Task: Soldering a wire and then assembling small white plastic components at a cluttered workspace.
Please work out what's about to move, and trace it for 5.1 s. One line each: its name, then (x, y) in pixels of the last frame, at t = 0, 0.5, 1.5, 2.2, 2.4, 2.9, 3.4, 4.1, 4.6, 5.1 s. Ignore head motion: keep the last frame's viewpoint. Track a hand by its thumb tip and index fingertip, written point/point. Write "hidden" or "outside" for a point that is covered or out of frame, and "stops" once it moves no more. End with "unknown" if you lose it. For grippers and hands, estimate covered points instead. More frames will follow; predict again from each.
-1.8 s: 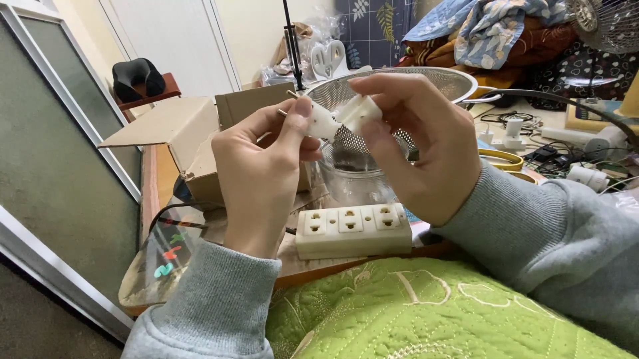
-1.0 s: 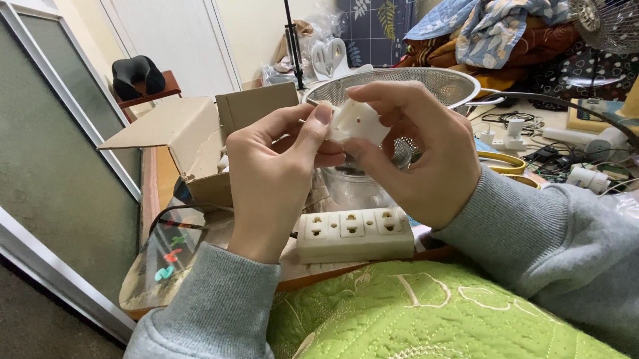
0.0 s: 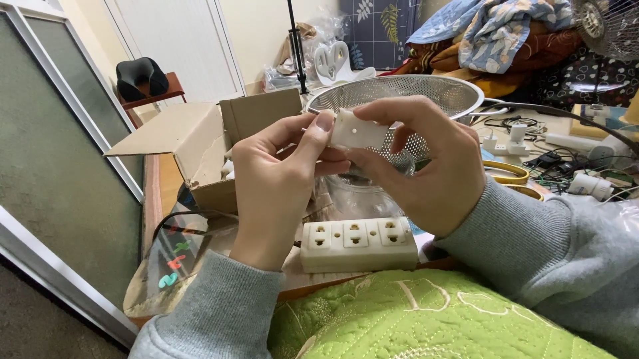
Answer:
right hand: (347, 153)/(363, 112) (348, 148)/(361, 118) (347, 150)/(361, 120) (348, 150)/(359, 119) (346, 150)/(358, 120) (348, 151)/(359, 120) (348, 152)/(357, 120) stops

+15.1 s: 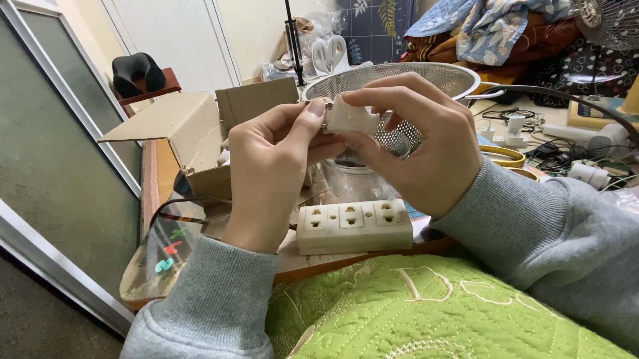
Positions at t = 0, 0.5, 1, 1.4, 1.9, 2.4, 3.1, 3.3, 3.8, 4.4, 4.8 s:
white two-pin plug body: (326, 119) (329, 119) (332, 115) (311, 103) (294, 107) (297, 107) (298, 108) (299, 109) (293, 102) stops
white plastic plug cover: (351, 117) (351, 116) (351, 115) (317, 102) (299, 105) (302, 106) (302, 107) (304, 108) (298, 101) stops
left hand: (323, 104)/(339, 115) (325, 104)/(341, 116) (328, 101)/(342, 104) (310, 103)/(307, 85) (289, 103)/(293, 94) (288, 104)/(294, 93) (290, 105)/(297, 96) (290, 105)/(296, 97) (286, 99)/(290, 91) stops
right hand: (341, 135)/(345, 99) (351, 132)/(346, 98) (348, 130)/(345, 96) (391, 90)/(382, 76) (377, 166)/(395, 159) (363, 218)/(388, 185) (359, 211)/(372, 188) (361, 213)/(365, 201) (366, 165)/(373, 172) (374, 155)/(390, 153) (366, 187)/(390, 163)

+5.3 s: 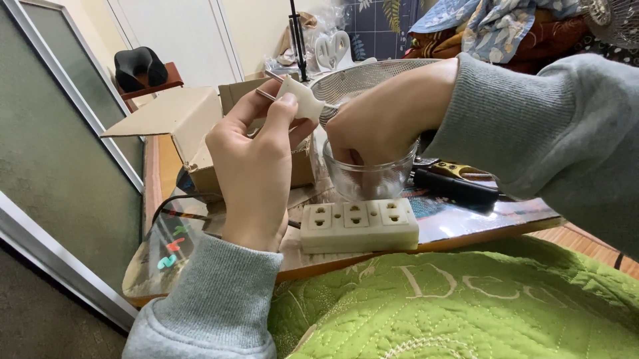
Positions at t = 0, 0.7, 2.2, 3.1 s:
white two-pin plug body: (299, 100) (299, 100) (311, 99) (350, 98)
white plastic plug cover: (304, 99) (304, 99) (318, 100) (355, 108)
left hand: (291, 97)/(294, 88) (290, 96)/(296, 87) (309, 93)/(310, 72) (359, 106)/(348, 78)
right hand: (359, 204)/(392, 167) (365, 198)/(395, 167) (393, 98)/(396, 91) (370, 101)/(373, 102)

